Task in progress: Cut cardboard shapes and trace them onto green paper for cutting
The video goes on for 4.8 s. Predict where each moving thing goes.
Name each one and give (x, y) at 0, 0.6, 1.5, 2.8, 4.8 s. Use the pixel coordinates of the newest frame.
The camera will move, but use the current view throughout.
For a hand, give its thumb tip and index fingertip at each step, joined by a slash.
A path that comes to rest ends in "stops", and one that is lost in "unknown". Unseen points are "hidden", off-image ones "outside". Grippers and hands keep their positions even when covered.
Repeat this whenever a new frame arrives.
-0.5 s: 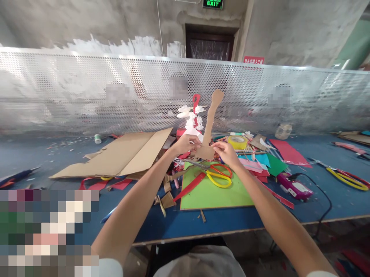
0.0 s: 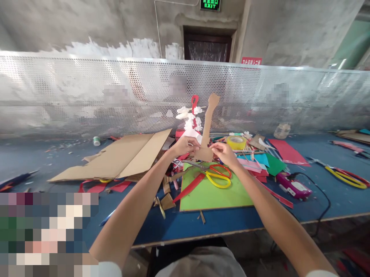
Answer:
long cardboard cutout template: (206, 134) (212, 139) (217, 138) (214, 149) (243, 137)
large SF Express cardboard sheet: (123, 158) (123, 158) (123, 158) (126, 157) (209, 165)
left hand: (201, 151)/(199, 148) (204, 156)/(201, 153) (208, 158)/(204, 155) (158, 165)/(159, 153) (171, 146)/(171, 149)
right hand: (211, 149)/(210, 148) (210, 146)/(212, 148) (214, 144)/(212, 141) (212, 145)/(212, 146) (242, 132)/(240, 133)

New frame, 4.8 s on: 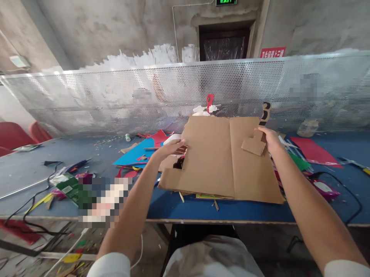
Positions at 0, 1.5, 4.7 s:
long cardboard cutout template: (258, 134) (218, 148) (217, 142)
large SF Express cardboard sheet: (223, 158) (223, 158) (228, 97)
left hand: (189, 141)/(188, 144) (191, 141)/(192, 143) (196, 136)/(194, 138)
right hand: (258, 128)/(256, 129) (216, 144)/(218, 134) (218, 142)/(222, 149)

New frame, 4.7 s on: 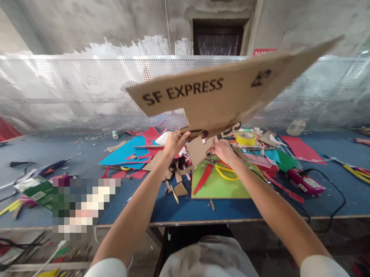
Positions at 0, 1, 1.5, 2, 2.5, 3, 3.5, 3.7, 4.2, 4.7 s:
long cardboard cutout template: (213, 141) (210, 146) (209, 158) (209, 164) (210, 163) (210, 168) (209, 170) (210, 167) (212, 165) (212, 164)
large SF Express cardboard sheet: (225, 94) (231, 144) (231, 156) (233, 157) (234, 157) (237, 159) stops
left hand: (191, 134)/(189, 137) (197, 145)/(184, 150) (200, 151)/(188, 155) (201, 153)/(186, 157) (201, 153)/(189, 156) (204, 155)/(190, 157) (205, 155)/(191, 159) (204, 155)/(190, 160) (205, 154)/(190, 162) (192, 152)/(189, 155)
right hand: (214, 141)/(218, 148) (208, 138)/(206, 132) (207, 154)/(205, 138) (208, 161)/(201, 144) (205, 153)/(202, 137) (208, 145)/(205, 138) (204, 150)/(200, 142) (202, 152)/(199, 146) (206, 149)/(206, 139) (206, 149)/(206, 139)

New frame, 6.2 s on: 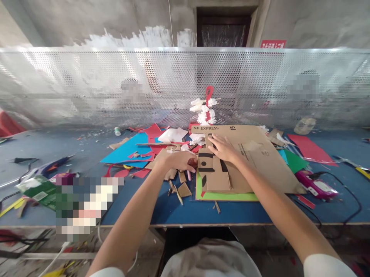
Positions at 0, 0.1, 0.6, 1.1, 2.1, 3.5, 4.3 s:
pink pen: (189, 175) (189, 175) (189, 175) (187, 173) (233, 128) (212, 158) (212, 157)
left hand: (195, 171)/(196, 167) (194, 169)/(195, 167) (172, 148)/(176, 145) (187, 169)/(191, 157) (213, 164)/(214, 163) (225, 189)/(221, 179) (223, 188)/(221, 179)
right hand: (209, 146)/(208, 138) (209, 147)/(207, 140) (208, 148)/(207, 142) (210, 143)/(209, 138) (225, 126)/(228, 128) (209, 166)/(211, 169) (211, 166)/(216, 167)

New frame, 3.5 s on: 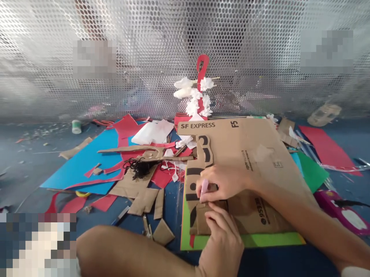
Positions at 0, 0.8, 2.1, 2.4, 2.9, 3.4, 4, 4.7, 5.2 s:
pink pen: (204, 189) (204, 196) hidden (204, 196) (197, 208) (196, 206) (197, 199) (200, 192) (201, 189)
left hand: (223, 224)/(218, 207) (219, 225)/(217, 208) (222, 229)/(222, 215) (221, 228)/(221, 210) (218, 239)/(220, 218) (218, 240)/(222, 217) (221, 238)/(223, 215) stops
right hand: (201, 202)/(204, 202) (203, 200)/(210, 198) unknown

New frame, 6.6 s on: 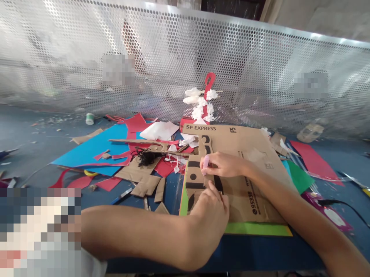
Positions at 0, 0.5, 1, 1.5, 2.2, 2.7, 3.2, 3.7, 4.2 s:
pink pen: (206, 162) (205, 163) (205, 163) (200, 153) (200, 143) (200, 148) (199, 138) (199, 136) (199, 133)
left hand: (215, 215)/(222, 193) (213, 219)/(223, 193) (218, 217)/(224, 191) (214, 221)/(222, 194) (209, 203)/(215, 192) (207, 203)/(216, 171) (208, 203)/(214, 173) stops
right hand: (203, 171)/(206, 173) (202, 171)/(205, 174) (202, 171)/(207, 173) (198, 158)/(202, 160) (200, 152)/(204, 154) (200, 155)/(204, 157) (198, 144)/(201, 144) (199, 142)/(203, 143) (197, 138)/(201, 139)

